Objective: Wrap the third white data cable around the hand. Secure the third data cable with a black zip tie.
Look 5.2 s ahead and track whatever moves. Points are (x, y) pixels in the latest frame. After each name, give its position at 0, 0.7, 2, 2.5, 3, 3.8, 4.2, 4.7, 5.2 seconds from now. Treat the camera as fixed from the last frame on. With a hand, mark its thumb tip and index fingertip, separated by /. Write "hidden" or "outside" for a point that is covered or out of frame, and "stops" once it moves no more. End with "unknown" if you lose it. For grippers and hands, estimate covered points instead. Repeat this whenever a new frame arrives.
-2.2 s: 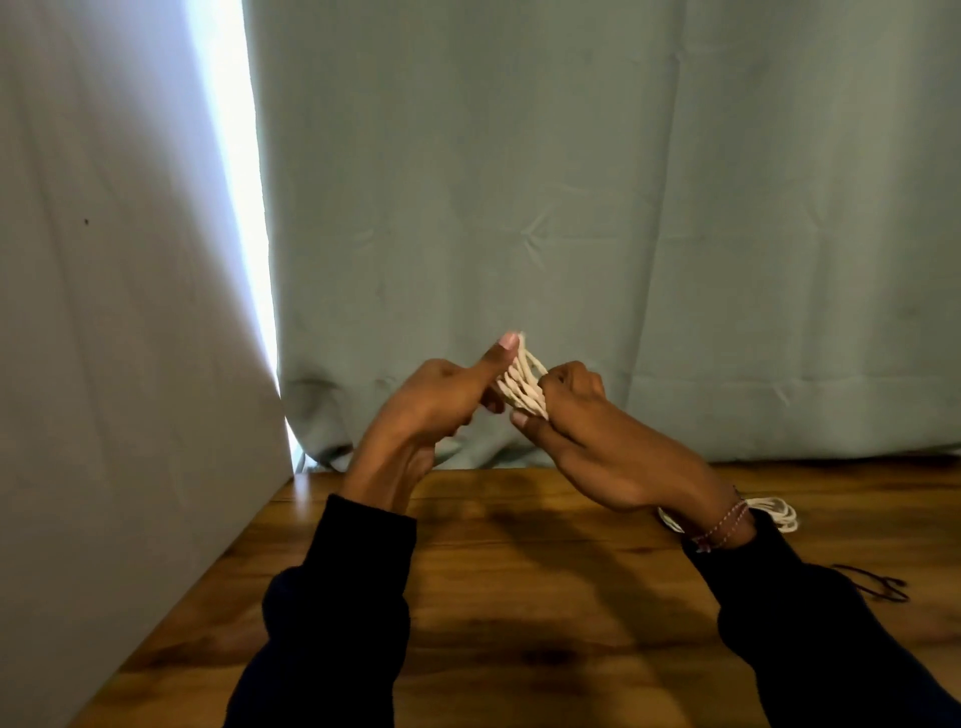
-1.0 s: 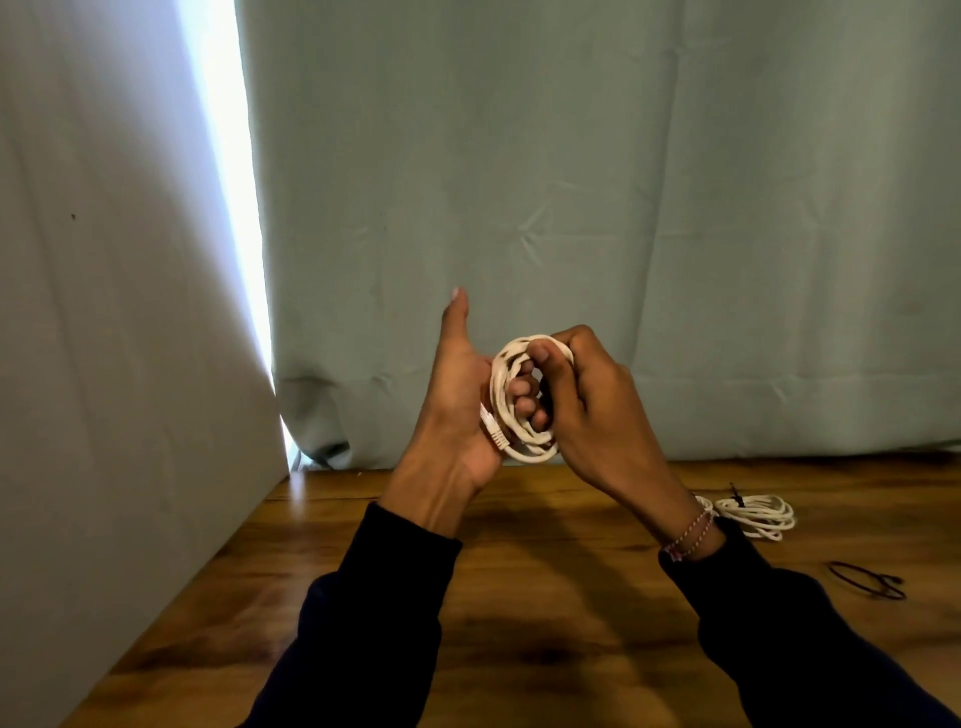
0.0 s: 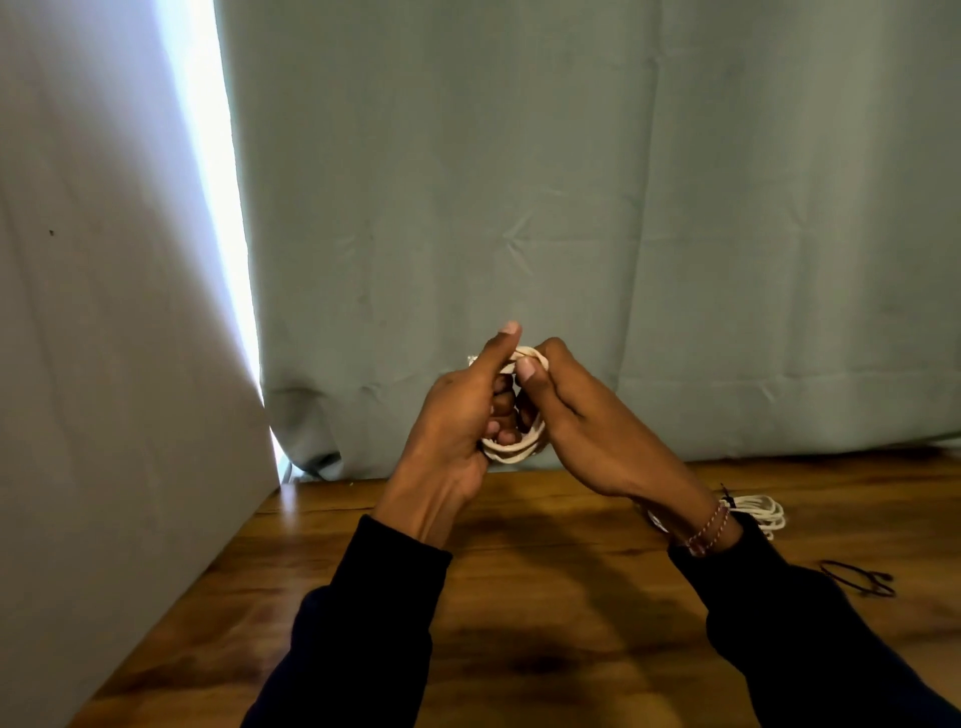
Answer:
coiled white data cable: (514, 404) (510, 447) (540, 403) (727, 485) (840, 541) (719, 495) (586, 445) (505, 414) (498, 415)
black zip tie: (859, 578) (859, 578) (859, 578) (859, 578) (859, 578) (778, 472) (643, 434) (576, 444) (556, 430)
left hand: (520, 324)/(525, 384) (525, 340)/(525, 399) (528, 346)/(523, 393) (718, 425)/(724, 458) (831, 484)/(825, 519) (719, 440)/(726, 469) (588, 387)/(589, 428) (506, 345)/(482, 404) (503, 346)/(489, 404)
right hand: (522, 358)/(518, 384) (513, 343)/(486, 442) (591, 342)/(572, 354) (782, 453)/(759, 458) (924, 574)/(910, 560) (786, 454)/(824, 460) (624, 376)/(628, 374) (525, 393)/(505, 373) (544, 408)/(528, 374)

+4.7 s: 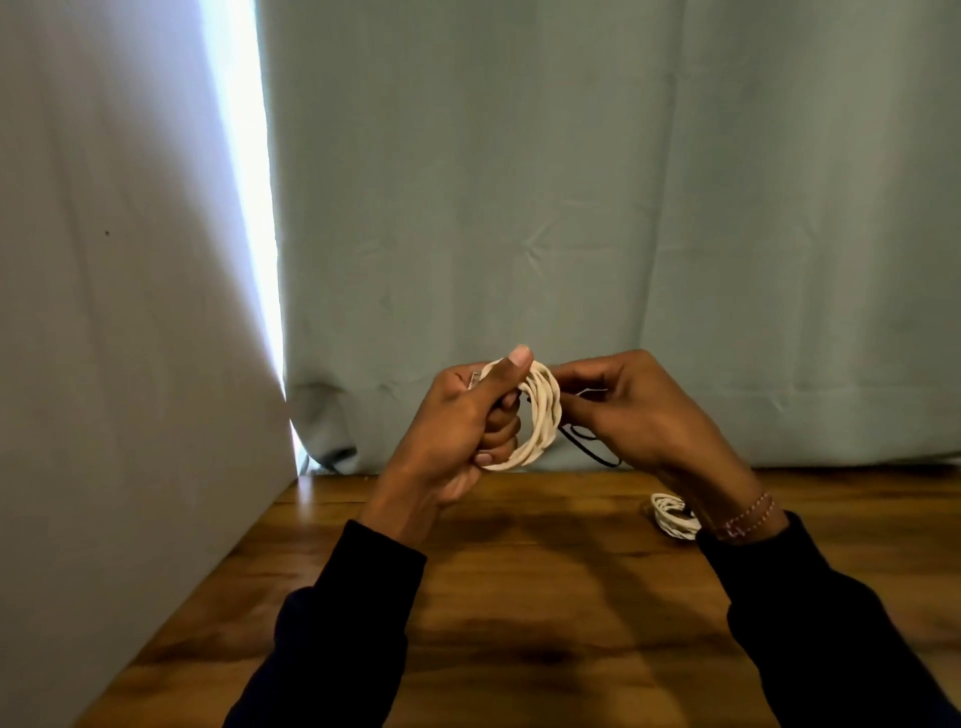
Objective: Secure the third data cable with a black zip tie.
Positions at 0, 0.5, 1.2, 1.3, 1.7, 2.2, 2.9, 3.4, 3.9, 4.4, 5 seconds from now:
coiled white data cable: (522, 414) (517, 415) (504, 412) (498, 407) (499, 411) (498, 412) (538, 403) (521, 412) (508, 391) (503, 386) (508, 407)
black zip tie: (589, 446) (570, 432) (542, 468) (542, 472) (543, 471) (545, 467) (584, 461) (577, 447) (535, 430) (543, 438) (569, 415)
left hand: (526, 350)/(501, 404) (522, 351)/(509, 404) (505, 349)/(494, 398) (499, 345)/(485, 393) (490, 347)/(487, 395) (487, 355)/(432, 352) (557, 393)/(555, 384) (525, 362)/(520, 376) (500, 358)/(503, 361) (491, 352)/(483, 356) (485, 361)/(489, 356)
right hand: (542, 395)/(523, 376) (559, 410)/(544, 378) (511, 407)/(528, 372) (522, 399)/(530, 380) (525, 401)/(529, 398) (522, 400)/(529, 403) (553, 366)/(556, 374) (537, 404)/(531, 363) (513, 422)/(526, 370) (533, 400)/(502, 392) (535, 405)/(524, 379)

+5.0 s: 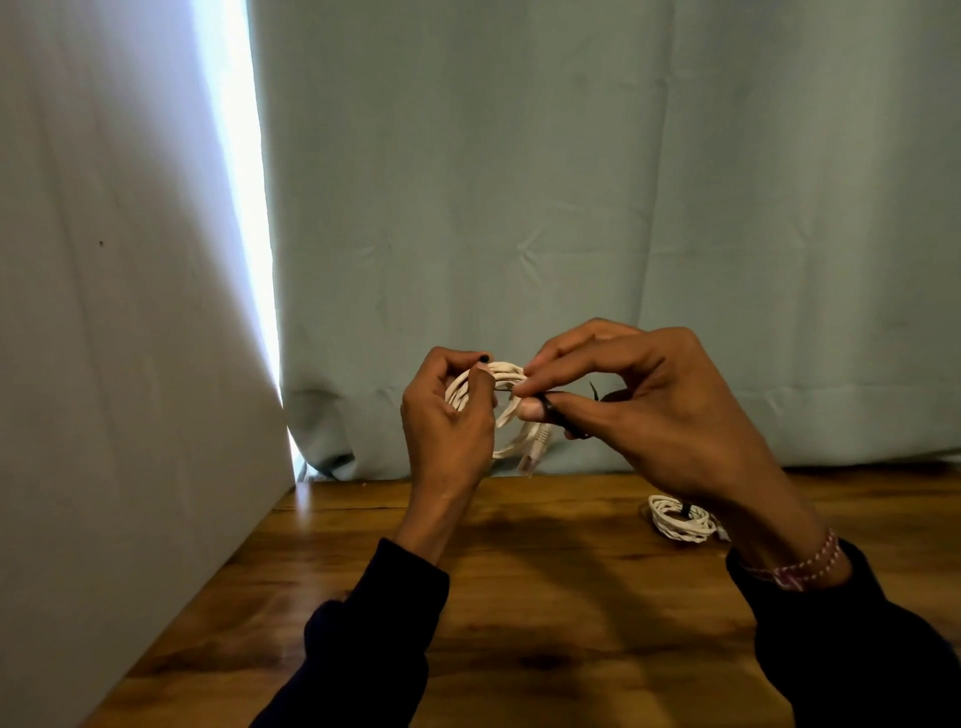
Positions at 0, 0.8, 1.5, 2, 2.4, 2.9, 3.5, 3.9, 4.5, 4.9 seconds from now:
coiled white data cable: (503, 411) (510, 432) (530, 429) (525, 424) (519, 426) (530, 427) (554, 462) (556, 461) (562, 449) (573, 455)
black zip tie: (563, 419) (528, 423) (529, 437) (541, 450) (536, 452) (571, 438) (606, 351) (596, 347) (598, 317) (590, 331)
left hand: (479, 365)/(484, 361) (501, 364)/(501, 365) (511, 346)/(516, 346) (511, 336)/(517, 337) (506, 335)/(516, 336) (531, 349)/(536, 346) (570, 391)/(579, 390) (564, 386)/(574, 387) (548, 362)/(562, 378) (554, 357)/(563, 365)
right hand: (528, 410)/(516, 384) (524, 391)/(565, 341) (555, 347)/(548, 315) (550, 369)/(537, 333) (543, 377)/(531, 342) (563, 356)/(545, 326) (680, 272)/(672, 282) (589, 332)/(580, 343) (580, 324)/(580, 345) (597, 317)/(603, 338)

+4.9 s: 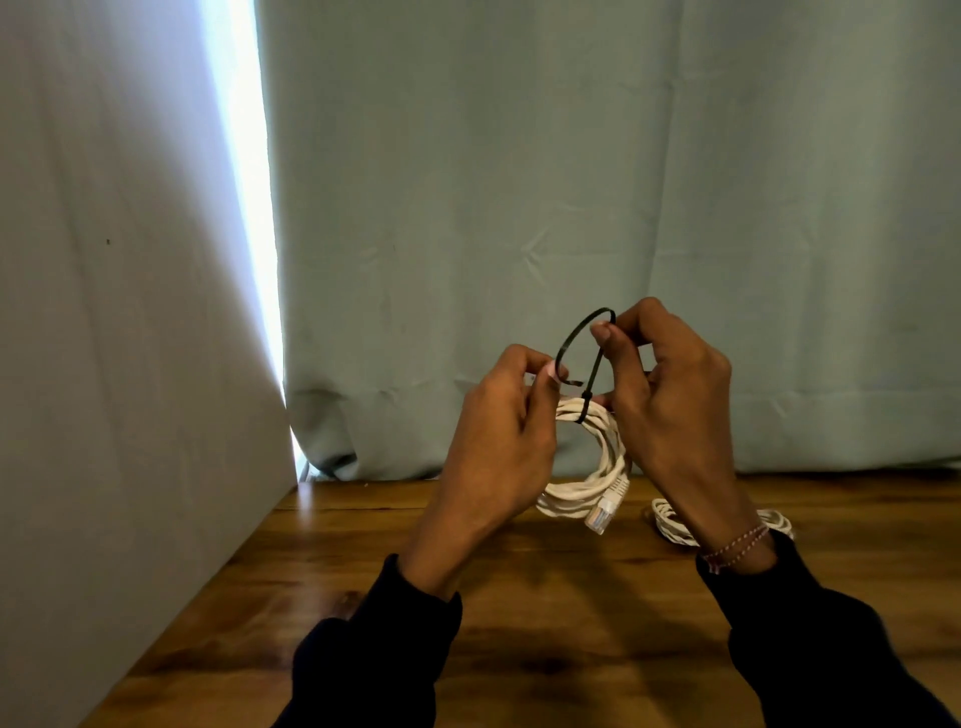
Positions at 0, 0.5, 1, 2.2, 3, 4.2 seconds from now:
coiled white data cable: (578, 458) (579, 443) (579, 436) (588, 441) (585, 461) (527, 420)
black zip tie: (596, 333) (610, 331) (646, 309) (594, 387) (589, 402) (553, 404)
left hand: (559, 359)/(568, 367) (602, 373)/(591, 429) (564, 359)/(561, 406) (580, 372)/(605, 377) (600, 418)/(582, 421) (512, 376)/(514, 377)
right hand: (604, 319)/(609, 341) (626, 315)/(623, 330) (635, 301)/(625, 324) (602, 328)/(596, 325) (582, 344)/(590, 360) (549, 389)/(538, 388)

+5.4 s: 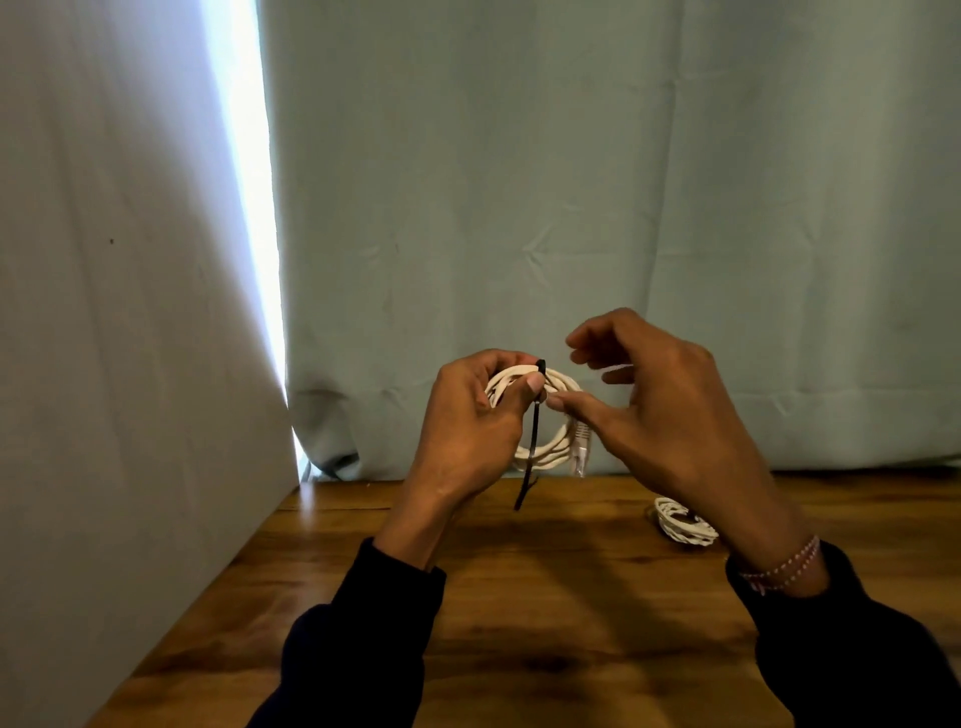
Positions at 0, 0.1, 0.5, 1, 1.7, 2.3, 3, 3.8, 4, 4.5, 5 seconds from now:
coiled white data cable: (536, 416) (540, 418) (551, 430) (562, 430) (553, 422) (532, 409) (519, 397) (539, 413) (540, 417) (543, 424) (542, 433)
black zip tie: (535, 425) (537, 425) (547, 427) (571, 376) (563, 368) (547, 374) (521, 373) (547, 369) (547, 371) (557, 380) (554, 388)
left hand: (534, 370)/(540, 360) (536, 371)/(541, 360) (556, 386)/(558, 373) (561, 381)/(564, 370) (557, 381)/(554, 364) (535, 364)/(526, 349) (509, 361)/(517, 351) (538, 375)/(542, 359) (536, 380)/(543, 361) (549, 385)/(554, 365) (553, 388)/(539, 389)
right hand: (542, 395)/(562, 337) (534, 408)/(557, 342) (542, 395)/(556, 378) (556, 413)/(562, 366) (569, 358)/(595, 334) (555, 360)/(553, 351) (528, 392)/(520, 372) (532, 386)/(554, 359) (526, 398)/(552, 360) (542, 399)/(573, 378) (541, 405)/(576, 388)

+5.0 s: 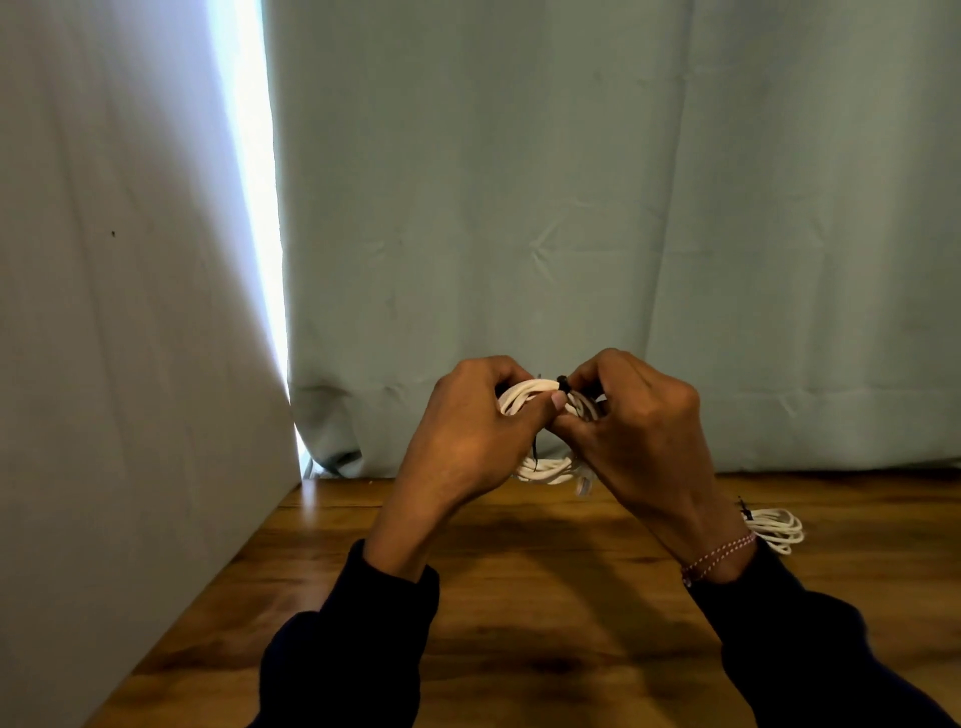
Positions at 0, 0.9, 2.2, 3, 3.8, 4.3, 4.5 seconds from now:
coiled white data cable: (550, 431) (531, 398) (599, 414) (541, 382) (531, 386) (551, 401) (571, 410)
black zip tie: (562, 386) (536, 346) (597, 381) (534, 345) (533, 347) (559, 359) (584, 369)
left hand: (561, 386)/(546, 387) (529, 354)/(539, 342) (581, 385)/(590, 354) (521, 335)/(519, 335) (530, 353)/(523, 340) (557, 367)/(549, 353) (582, 377)/(576, 366)
right hand: (549, 403)/(584, 386) (558, 352)/(588, 299) (604, 338)/(603, 355) (541, 372)/(527, 379) (534, 400)/(521, 398) (549, 382)/(567, 343) (571, 382)/(587, 349)

